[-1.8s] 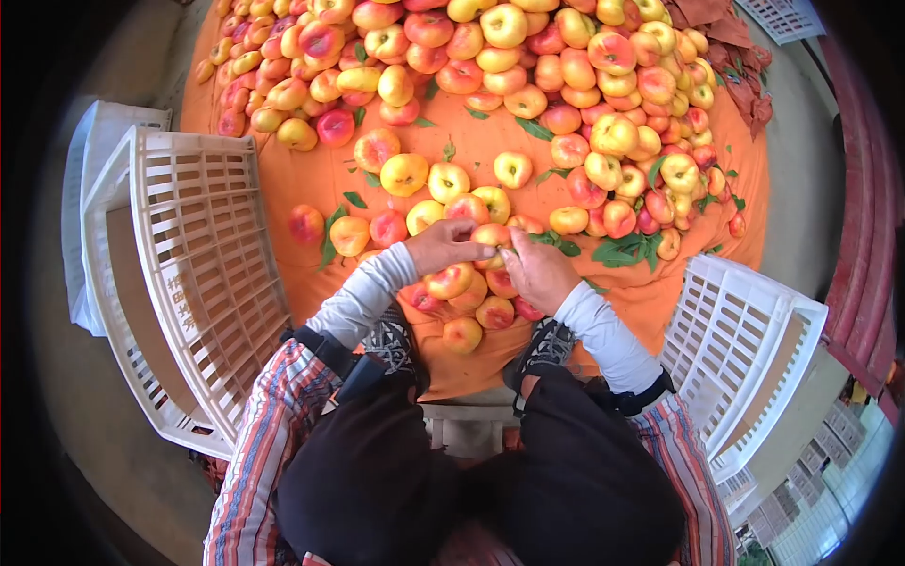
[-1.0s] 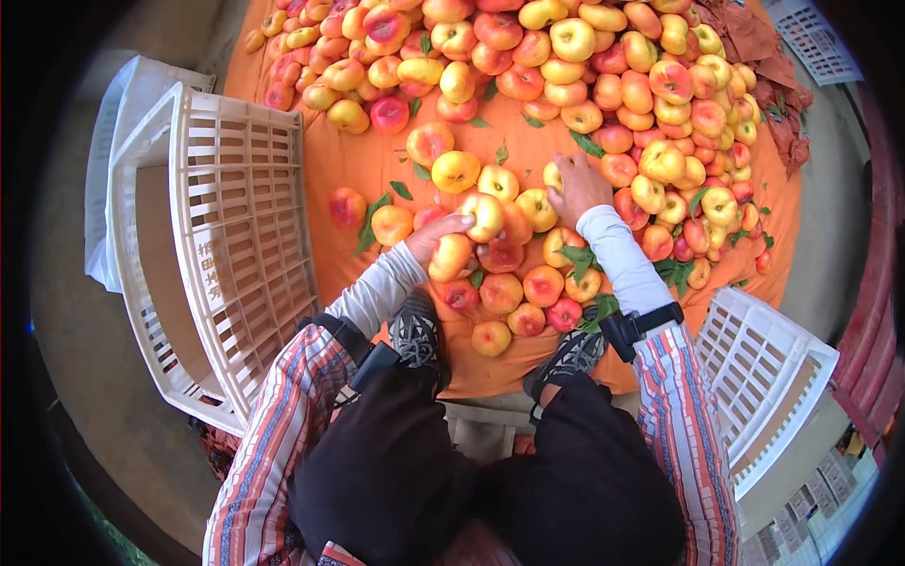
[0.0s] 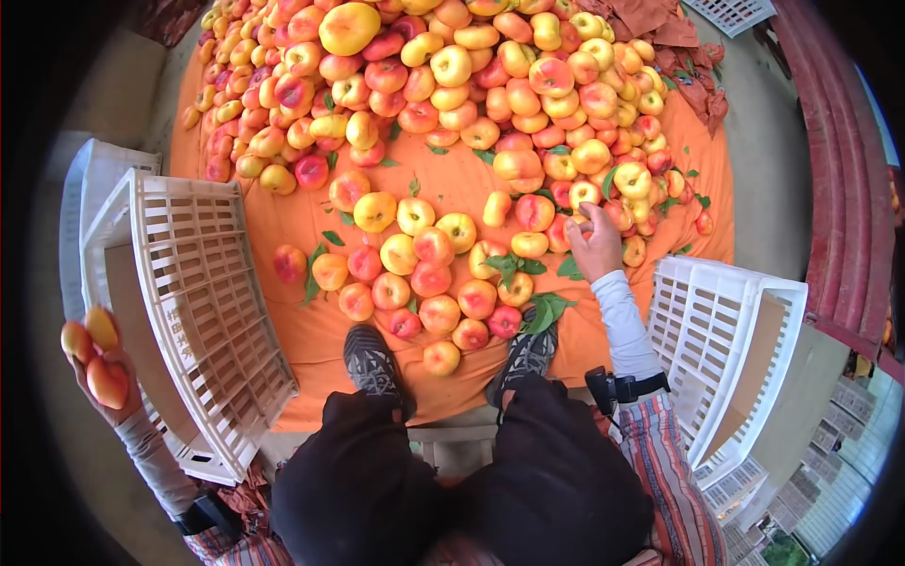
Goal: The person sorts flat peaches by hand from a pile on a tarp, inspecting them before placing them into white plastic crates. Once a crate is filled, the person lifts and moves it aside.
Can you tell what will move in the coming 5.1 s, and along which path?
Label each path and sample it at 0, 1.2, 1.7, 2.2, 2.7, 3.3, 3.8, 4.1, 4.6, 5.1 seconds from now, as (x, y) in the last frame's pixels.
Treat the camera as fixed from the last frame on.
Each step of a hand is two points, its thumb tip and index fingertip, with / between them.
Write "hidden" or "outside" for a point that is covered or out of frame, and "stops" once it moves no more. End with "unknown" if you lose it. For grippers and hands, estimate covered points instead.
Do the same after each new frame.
orange flat peach: hidden (453, 198) (379, 212) (423, 196) (438, 275) (433, 272) (440, 272) (448, 281) (115, 333) hidden
yellow-orange flat peach: hidden (529, 169) (521, 173) (517, 181) (474, 241) (457, 229) (455, 226) (483, 245) (84, 290) hidden
red-orange flat peach: hidden (538, 208) (538, 208) (538, 208) (538, 208) (521, 225) (491, 249) (341, 254) (106, 282) hidden
orange-red flat peach: (579, 233) (579, 233) (579, 233) (579, 233) (579, 233) (579, 233) (579, 233) (579, 233) (575, 232) (584, 285)
left hand: (100, 346)/(84, 324) (428, 176)/(436, 189) (401, 175)/(396, 160) (440, 172)/(452, 173) (475, 242)/(481, 256) (438, 228)/(469, 233) (434, 224)/(468, 226) (456, 239)/(477, 242) (85, 298)/(89, 263) (138, 331)/(133, 321)
right hand: (565, 224)/(579, 205) (447, 216)/(462, 178) (508, 195)/(533, 161) (510, 187)/(525, 164) (478, 254)/(490, 219) (506, 246)/(535, 204) (498, 256)/(502, 234) (497, 254)/(498, 241) (562, 246)/(590, 225) (596, 264)/(586, 262)

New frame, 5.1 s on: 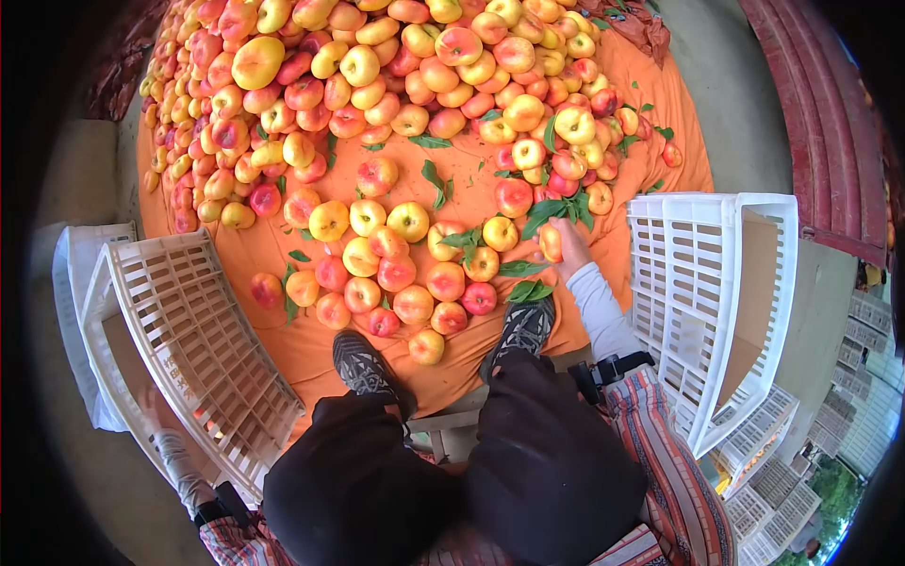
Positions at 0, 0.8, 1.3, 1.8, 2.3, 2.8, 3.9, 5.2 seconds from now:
orange-red flat peach: (552, 243) (426, 243) (422, 262) (442, 270) (427, 260) (321, 258) hidden hidden
small red-orange flat peach: (513, 197) (513, 197) (513, 197) (497, 217) (447, 225) (357, 229) hidden hidden
pale yellow flat peach: (527, 153) (527, 153) (527, 153) (527, 153) (517, 156) (314, 204) hidden hidden
left hand: (149, 388)/(143, 381) (426, 212)/(435, 221) (429, 234)/(433, 237) (459, 235)/(472, 244) (435, 220)/(454, 227) (288, 205)/(343, 189) (114, 307)/(113, 288) (363, 176)/(410, 171)
right hand: (554, 219)/(546, 219) (542, 208)/(567, 207) (574, 277)/(583, 259) (483, 231)/(495, 202) (508, 163)/(523, 139) (503, 175)/(520, 153) (448, 155)/(445, 123) (412, 173)/(426, 147)

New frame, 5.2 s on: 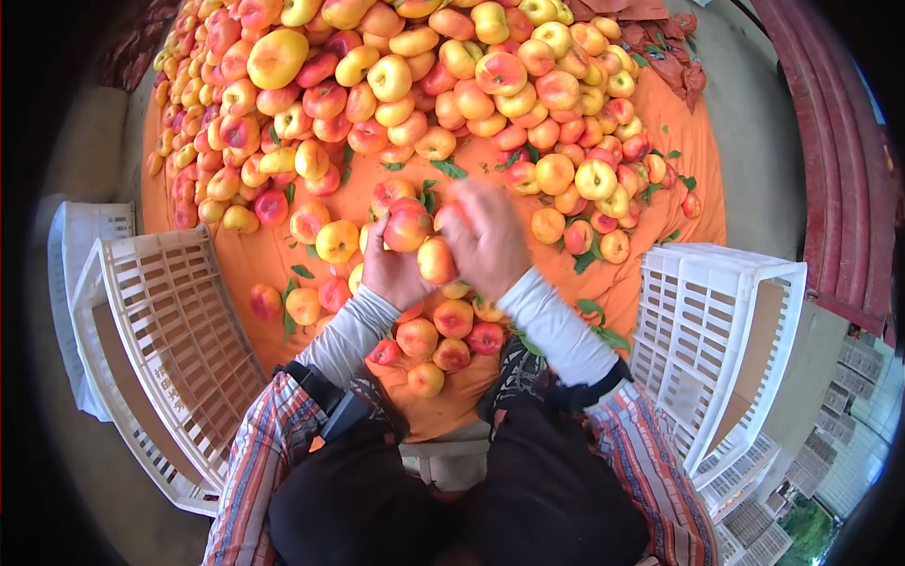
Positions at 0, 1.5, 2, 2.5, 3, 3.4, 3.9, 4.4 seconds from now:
red-orange flat peach: (406, 224) (76, 355) hidden hidden hidden hidden hidden hidden
yellow-orange flat peach: (437, 260) (108, 392) hidden hidden hidden hidden hidden hidden
red flat peach: (454, 219) (101, 334) hidden hidden hidden hidden hidden hidden
small red flat peach: hidden hidden (486, 195) (492, 187) (444, 249) (414, 238) (410, 261) (386, 267)
small red-orange flat peach: hidden hidden (518, 173) (518, 173) (518, 173) (507, 171) (438, 231) (402, 232)
yellow blushed flat peach: hidden hidden (464, 170) (464, 170) (464, 170) (464, 170) (464, 170) (468, 188)
left hand: (384, 210)/(436, 210) (90, 358)/(79, 332) (156, 389)/(159, 379) (107, 345)/(107, 318) (446, 236)/(450, 231) (407, 212)/(422, 214) (428, 214)/(439, 224) (385, 211)/(412, 225)
right hand: (441, 222)/(459, 192) (527, 163)/(536, 149) (505, 199)/(515, 178) (499, 183)/(485, 189) (456, 230)/(452, 221) (502, 178)/(515, 156) (444, 200)/(451, 174) (492, 171)/(457, 176)

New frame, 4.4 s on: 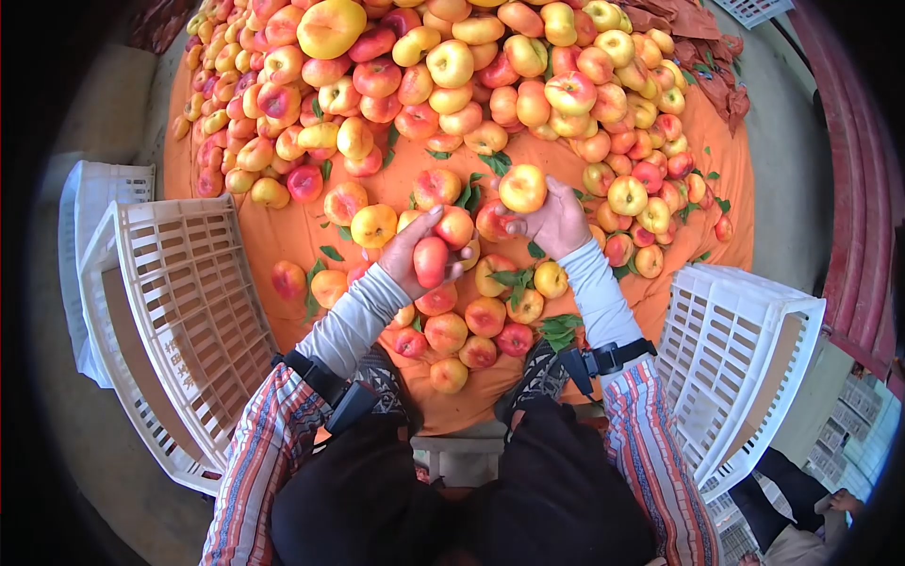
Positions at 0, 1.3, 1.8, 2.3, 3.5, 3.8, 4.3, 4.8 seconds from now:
small red flat peach: (431, 260) (154, 376) hidden hidden hidden hidden hidden hidden
yellow flat peach: hidden (582, 208) (580, 213) (541, 242) (485, 257) (480, 254) hidden hidden
left hand: (436, 202)/(462, 219) (151, 359)/(159, 351) (135, 303)/(136, 269) (510, 250)/(514, 227) (484, 256)/(492, 246) (475, 252)/(480, 242) (449, 227)/(453, 213) (468, 188)/(471, 147)
right hand: (551, 175)/(513, 175) (596, 198)/(588, 193) (607, 202)/(591, 192) (559, 237)/(549, 214) (722, 245)/(707, 234) (667, 251)/(660, 244) (548, 229)/(561, 195) (563, 187)/(536, 196)

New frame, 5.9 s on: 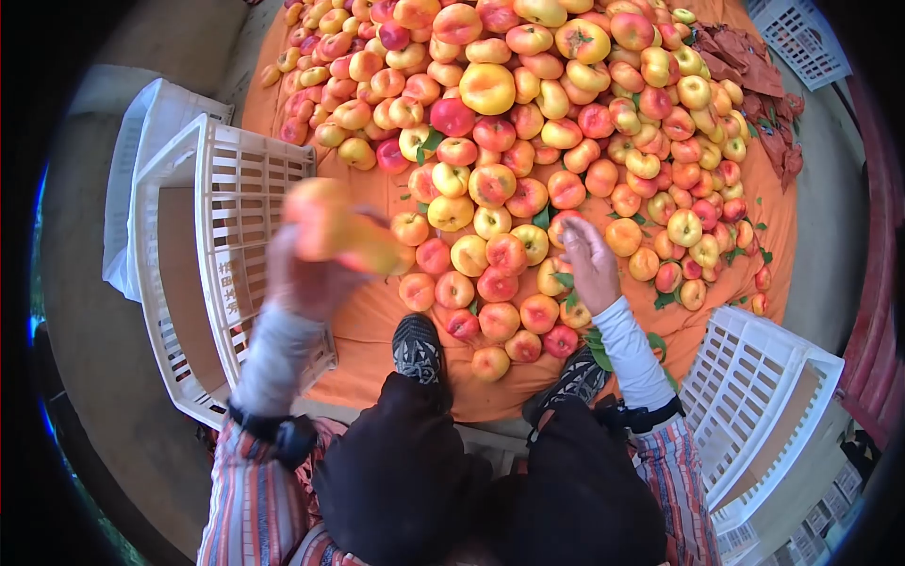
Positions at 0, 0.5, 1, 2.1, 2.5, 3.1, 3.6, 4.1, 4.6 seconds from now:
large yellow-orange flat peach: (492, 184) (488, 184) (500, 188) (531, 214) (529, 237) (813, 393) hidden hidden hidden
pale yellow flat peach: (451, 178) (451, 178) (451, 178) (455, 180) (473, 197) (455, 233) (158, 291) hidden hidden
deep red flat peach: (633, 359) (633, 359) (633, 359) (633, 359) (633, 359) (633, 359) (633, 359) (629, 355) (645, 330)
left hand: (292, 225)/(343, 196) (187, 283)/(183, 273) (425, 189)/(452, 161) (447, 175)/(468, 173) (462, 189)/(488, 187) (437, 224)/(473, 211) (149, 292)/(158, 273) (163, 291)/(155, 271) (489, 282)/(502, 277)
right hand: (570, 233)/(564, 222) (486, 202)/(512, 162) (496, 195)/(513, 176) (554, 201)/(530, 197) (532, 233)/(524, 217) (821, 400)/(818, 378) (764, 443)/(762, 441) (626, 372)/(644, 350) (664, 310)/(653, 308)

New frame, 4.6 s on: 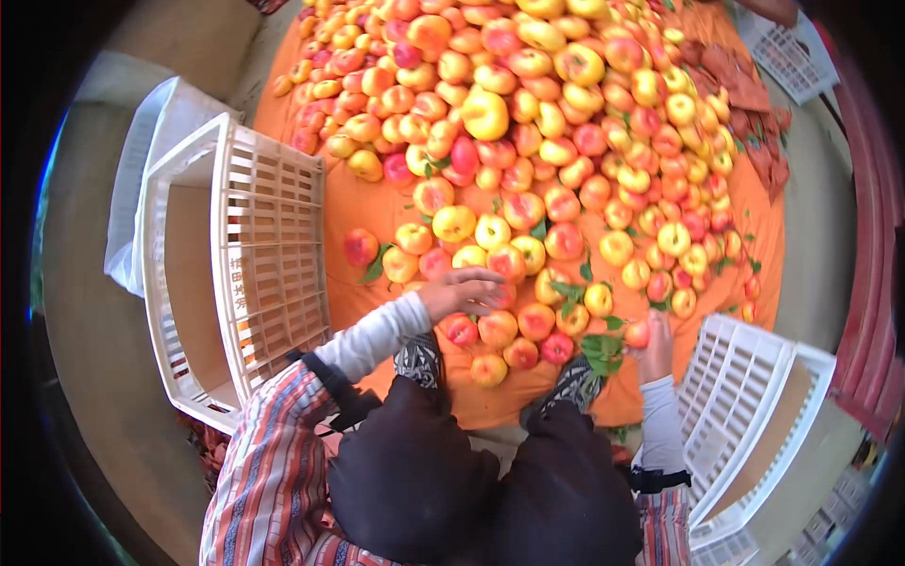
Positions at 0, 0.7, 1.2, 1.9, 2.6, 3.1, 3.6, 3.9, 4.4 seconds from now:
deep red flat peach: (638, 334) (460, 254) (418, 239) (452, 209) (392, 277) (179, 321) hidden hidden hidden
orange blushed flat peach: hidden hidden hidden (462, 169) (394, 227) (159, 277) hidden hidden hidden
orange flat peach: hidden (507, 203) (507, 203) (495, 186) (424, 235) (180, 279) hidden hidden hidden
left hand: (491, 284)/(502, 282) (462, 225)/(473, 235) (413, 209)/(426, 213) (454, 164)/(461, 173) (370, 228)/(416, 222) (154, 285)/(168, 269) (192, 263)/(181, 244) (364, 163)/(375, 137) (421, 147)/(421, 126)
right hand: (655, 313)/(644, 312) (478, 262)/(479, 257) (496, 290)/(504, 267) (488, 188)/(494, 181) (455, 252)/(457, 237) (475, 211)/(481, 187) (452, 190)/(456, 160) (441, 186)/(429, 162) (444, 193)/(440, 165)

